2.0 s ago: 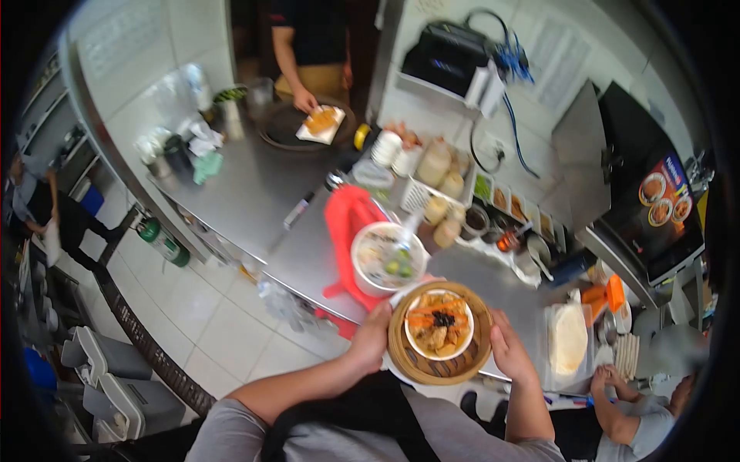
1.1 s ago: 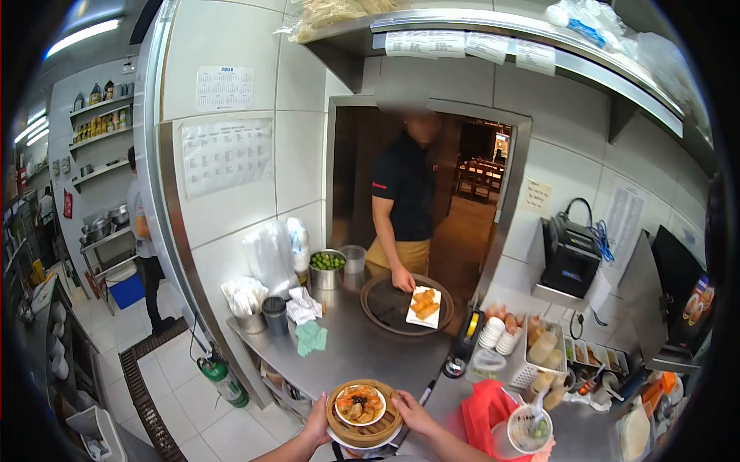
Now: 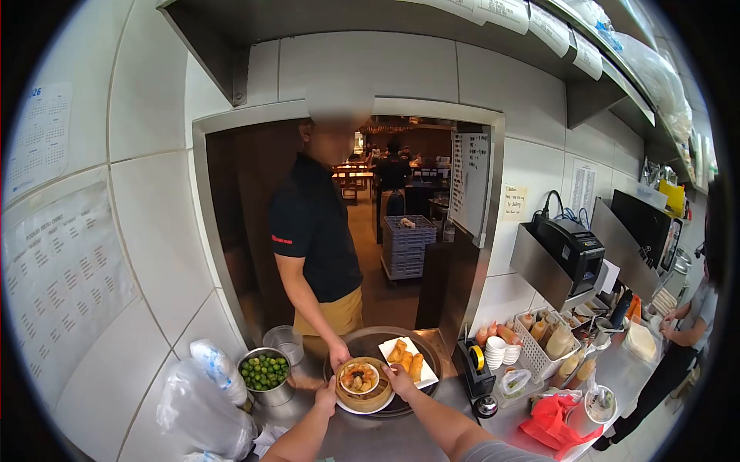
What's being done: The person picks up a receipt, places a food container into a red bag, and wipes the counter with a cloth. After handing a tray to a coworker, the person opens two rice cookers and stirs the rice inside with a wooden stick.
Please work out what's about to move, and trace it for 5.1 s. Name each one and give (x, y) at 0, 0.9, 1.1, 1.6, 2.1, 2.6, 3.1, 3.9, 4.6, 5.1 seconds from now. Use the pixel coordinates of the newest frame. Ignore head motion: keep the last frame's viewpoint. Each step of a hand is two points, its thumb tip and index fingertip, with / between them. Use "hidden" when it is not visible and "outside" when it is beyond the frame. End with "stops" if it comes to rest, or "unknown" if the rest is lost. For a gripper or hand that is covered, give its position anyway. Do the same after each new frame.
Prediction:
bamboo steamer with a bowl of food on a plate: (363, 385) (363, 368) stops
white paper receipt: hidden hidden (408, 39) outside (283, 446) stops

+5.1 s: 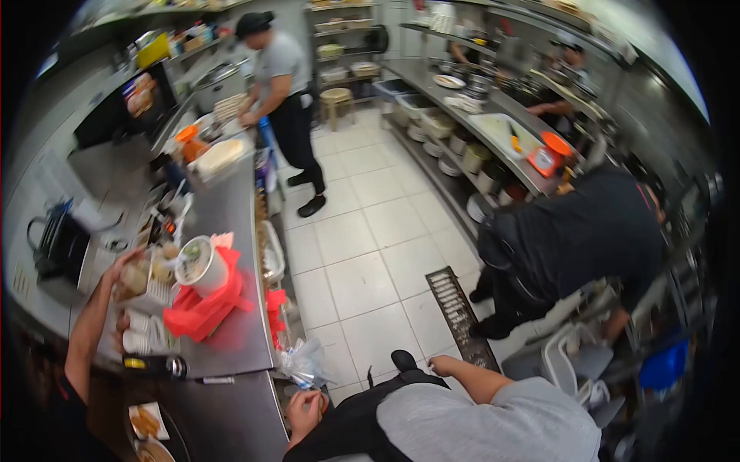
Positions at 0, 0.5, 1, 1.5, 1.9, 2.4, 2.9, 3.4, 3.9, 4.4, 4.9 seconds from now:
red bag: (206, 307) (206, 307) (204, 307) (204, 322) (208, 320) (208, 320) (216, 317) (218, 316) (225, 323) (218, 336) (215, 341)
stacked white takeaway food tubs with a condiment packet on top: (200, 263) (200, 263) (200, 263) (200, 263) (196, 265) (190, 263) (199, 269) (198, 267) (204, 269) (215, 283) (215, 282)
left hand: (317, 393)/(316, 391) (310, 334)/(307, 319) (210, 312)/(194, 297) (214, 304)/(207, 301) (224, 287)/(199, 287) (172, 278)/(174, 282) (231, 307)/(227, 310) (222, 304)/(211, 306) (244, 336)/(230, 319) (220, 316)/(208, 319) (206, 314)/(210, 318)
right hand: (432, 369)/(432, 365) (453, 322)/(450, 313) (408, 293)/(399, 283) (262, 254)/(258, 250) (208, 240)/(208, 247) (188, 243)/(186, 248) (196, 244)/(196, 246) (202, 242)/(203, 247) (221, 268)/(217, 264) (230, 263)/(227, 264) (226, 277)/(220, 277)

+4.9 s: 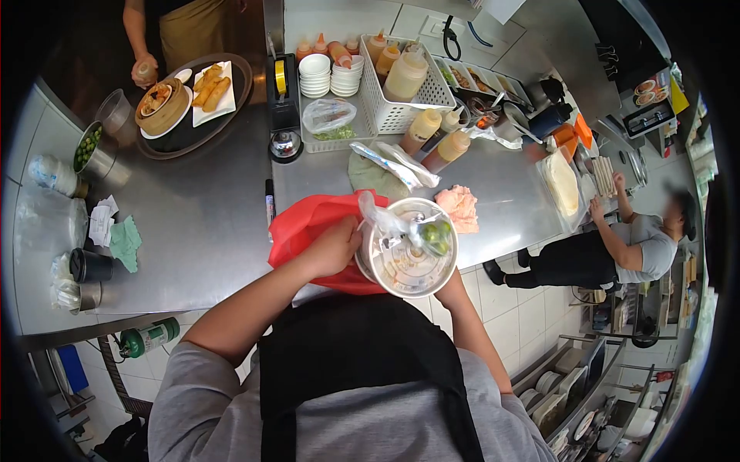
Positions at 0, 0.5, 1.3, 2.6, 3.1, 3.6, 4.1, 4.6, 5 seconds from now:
red bag: (321, 237) (324, 240) (346, 235) (350, 235) (349, 237) (344, 234) (353, 229) (352, 239) (370, 244)
stacked white takeaway food tubs with a condiment packet on top: (410, 246) (390, 226) (425, 224) stops
plastic-wrapped utensil packet: (393, 164) (393, 164) (393, 164) (384, 159) (426, 140) (538, 257) (488, 317) (353, 273) (391, 262)
left hand: (361, 229)/(356, 231) (348, 224)/(352, 225) (375, 256)/(356, 241) (377, 286)/(386, 269) (392, 277)/(400, 246) (388, 287)/(395, 275) (310, 209)/(304, 177) (339, 203)/(346, 171) (340, 262)/(338, 240)
right hand: (418, 258)/(419, 241) (422, 283)/(416, 277) (460, 260)/(453, 245) (409, 176)/(403, 151) (432, 155)/(432, 146) (535, 261)/(539, 249) (489, 321)/(491, 295) (365, 287)/(361, 264) (441, 306)/(450, 292)

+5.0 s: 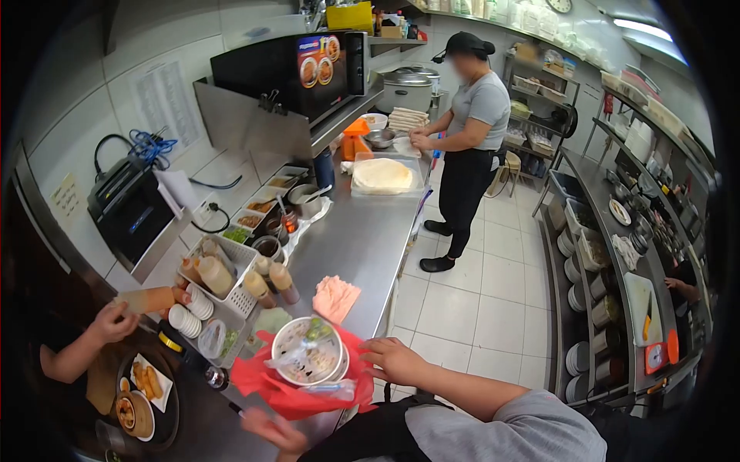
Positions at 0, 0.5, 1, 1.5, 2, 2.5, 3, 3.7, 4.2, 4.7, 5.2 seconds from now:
red bag: (289, 387) (321, 370) stops
pink cloth: (335, 298) (335, 298) (335, 298) (335, 298) (335, 298) (335, 298) (335, 298) (335, 298) (311, 257) (362, 292) (408, 215)
left hand: (282, 411)/(268, 404) (364, 365)/(352, 358) (446, 302)/(444, 302) (439, 242)/(437, 236) (453, 229)/(451, 222) (517, 204)/(516, 197) (504, 232)/(502, 228) (446, 354)/(444, 352) (434, 365)/(429, 364) (403, 309)/(398, 304) (403, 304)/(397, 300)
right hand: (366, 368)/(362, 355) (467, 339)/(462, 334) (520, 325)/(516, 320) (513, 321)/(509, 322) (515, 307)/(508, 308) (554, 291)/(548, 293) (549, 272)/(542, 277) (442, 268)/(437, 269) (316, 261)/(303, 245) (374, 285)/(352, 277) (412, 220)/(400, 203)

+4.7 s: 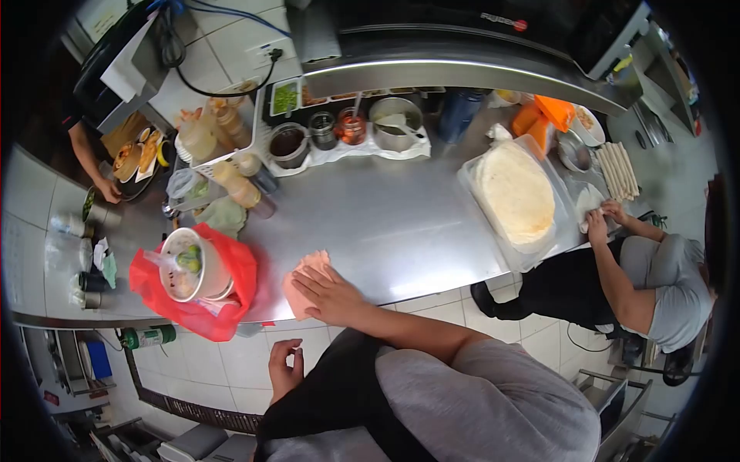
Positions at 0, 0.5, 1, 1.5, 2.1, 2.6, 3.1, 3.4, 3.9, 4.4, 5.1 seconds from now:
pink cloth: (306, 284) (472, 271) (336, 194) (260, 229) (291, 351) (147, 322) (164, 295) (170, 292) (180, 288) stops
mint green cloth: (110, 269) (110, 269) (110, 269) (110, 269) (110, 269) (110, 269) (110, 269) (110, 269) (125, 214) (140, 235) (175, 258)
left hand: (296, 348)/(296, 340) (296, 347)/(296, 339) (292, 379)/(290, 371) (291, 401)/(286, 394) (223, 425)/(220, 420) (197, 426)/(196, 424) (137, 372)/(136, 368) (104, 295)/(99, 288) (132, 215)/(125, 202) (139, 240)/(140, 229) (192, 284)/(191, 262)
right hand: (316, 296)/(305, 266) (461, 285)/(477, 255) (319, 217)/(323, 181) (254, 243)/(243, 230) (273, 357)/(272, 346) (152, 350)/(142, 333) (161, 324)/(155, 302) (165, 311)/(159, 297) (166, 340)/(165, 331) (220, 403)/(234, 403) (243, 432)/(256, 435)

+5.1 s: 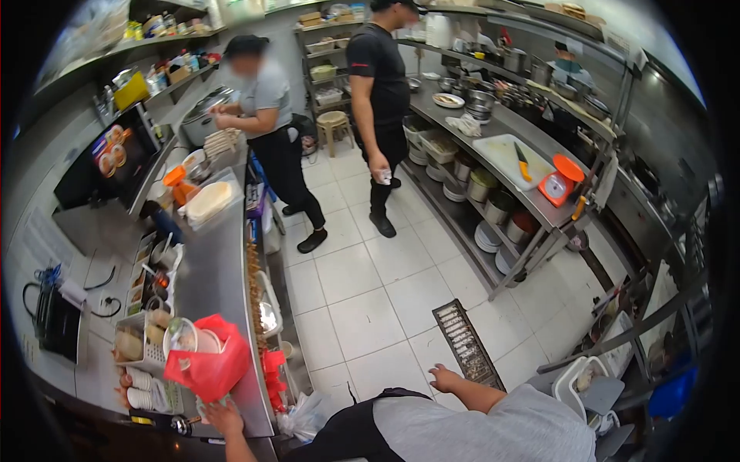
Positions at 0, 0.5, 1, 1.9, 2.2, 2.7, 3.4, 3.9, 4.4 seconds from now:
left hand: (227, 398)/(208, 392) (265, 409)/(242, 399) (302, 435)/(287, 422) (226, 404)/(238, 395) (206, 388)/(220, 374) (261, 368)/(270, 367) (362, 88)/(363, 86) (356, 61)/(356, 60) (335, 87)/(332, 84)
right hand: (430, 382)/(429, 369) (479, 376)/(482, 373) (415, 381)/(415, 372) (295, 367)/(293, 357) (215, 340)/(220, 337) (257, 322)/(256, 304) (403, 184)/(403, 184) (444, 217)/(449, 222) (383, 105)/(385, 106)

